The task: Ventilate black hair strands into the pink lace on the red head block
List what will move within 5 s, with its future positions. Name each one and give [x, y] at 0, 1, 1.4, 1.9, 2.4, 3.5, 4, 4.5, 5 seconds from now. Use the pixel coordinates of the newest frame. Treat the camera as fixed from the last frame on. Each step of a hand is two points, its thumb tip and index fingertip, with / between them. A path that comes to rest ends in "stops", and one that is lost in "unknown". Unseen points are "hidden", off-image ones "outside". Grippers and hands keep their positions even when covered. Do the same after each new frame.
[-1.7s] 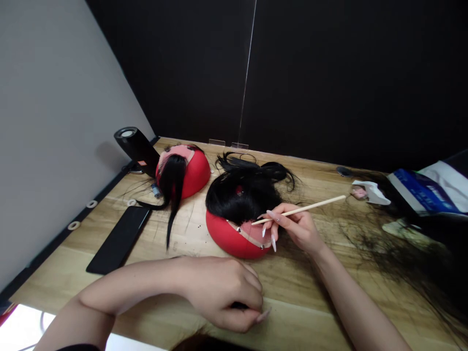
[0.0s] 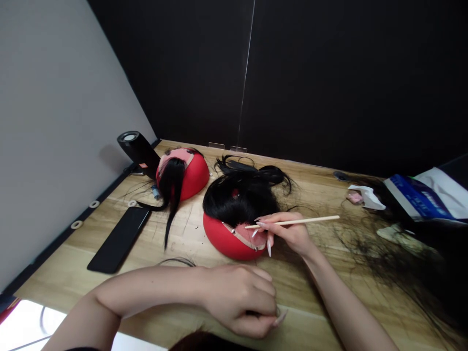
wooden ventilating needle: [292, 222] [290, 219] [292, 221] [291, 219] [288, 212] [290, 209] [286, 179] [284, 178] [278, 176]
small bundle of black hair strands: [183, 261] [178, 260] [182, 260] [183, 260] [181, 258] [179, 259] [216, 316] [215, 316] [212, 319]
left hand: [276, 326]/[252, 322] [261, 312]/[240, 316] [255, 316]/[235, 320] [253, 325]/[231, 321] [244, 323]/[222, 320] [248, 313]/[230, 319] [253, 301]/[243, 299] stops
right hand: [262, 224]/[257, 223] [266, 221]/[261, 225] [266, 222]/[263, 226] [266, 222]/[262, 227] [265, 217]/[263, 223] [267, 207]/[271, 226] [253, 196]/[256, 208] [253, 194]/[255, 205] [252, 192]/[257, 201]

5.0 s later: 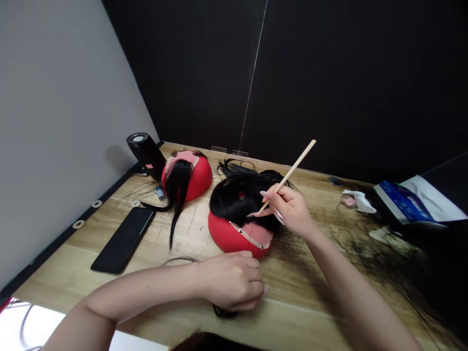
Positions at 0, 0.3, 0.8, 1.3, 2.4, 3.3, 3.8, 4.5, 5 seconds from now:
wooden ventilating needle: [287, 177] [291, 172] [324, 128] [342, 155] [283, 248] [302, 172] [293, 184] [358, 281] [345, 247]
small bundle of black hair strands: [224, 312] [225, 309] [224, 315] [224, 315] [224, 317] [225, 318] [191, 259] [282, 268] [287, 224]
left hand: [263, 296]/[251, 293] [265, 294]/[251, 292] [264, 306]/[252, 300] [263, 307]/[251, 300] [264, 307]/[252, 302] [266, 310]/[251, 304] [270, 316]/[255, 309] [296, 237]/[277, 252] [263, 213]/[233, 246]
right hand: [263, 192]/[266, 201] [273, 177]/[273, 192] [311, 118]/[307, 139] [312, 147]/[310, 155] [252, 219]/[251, 221] [272, 159]/[273, 163] [277, 179]/[277, 180] [300, 250]/[296, 223] [314, 211]/[302, 218]

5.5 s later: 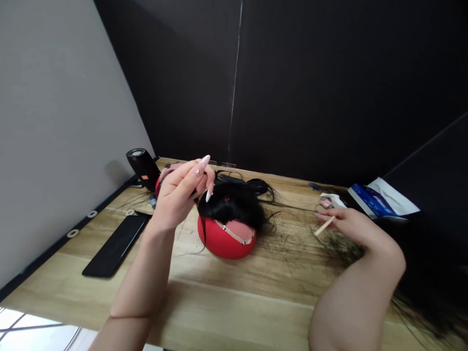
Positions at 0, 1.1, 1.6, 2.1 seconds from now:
wooden ventilating needle: [325, 225] [335, 209] [340, 213] hidden
small bundle of black hair strands: [203, 203] [205, 206] [199, 210] [191, 221]
left hand: [205, 164]/[204, 192] [211, 166]/[209, 194] [206, 160]/[203, 183] [220, 168]/[214, 188]
right hand: [316, 214]/[317, 217] [308, 187]/[306, 181] [336, 205]/[335, 202] unknown

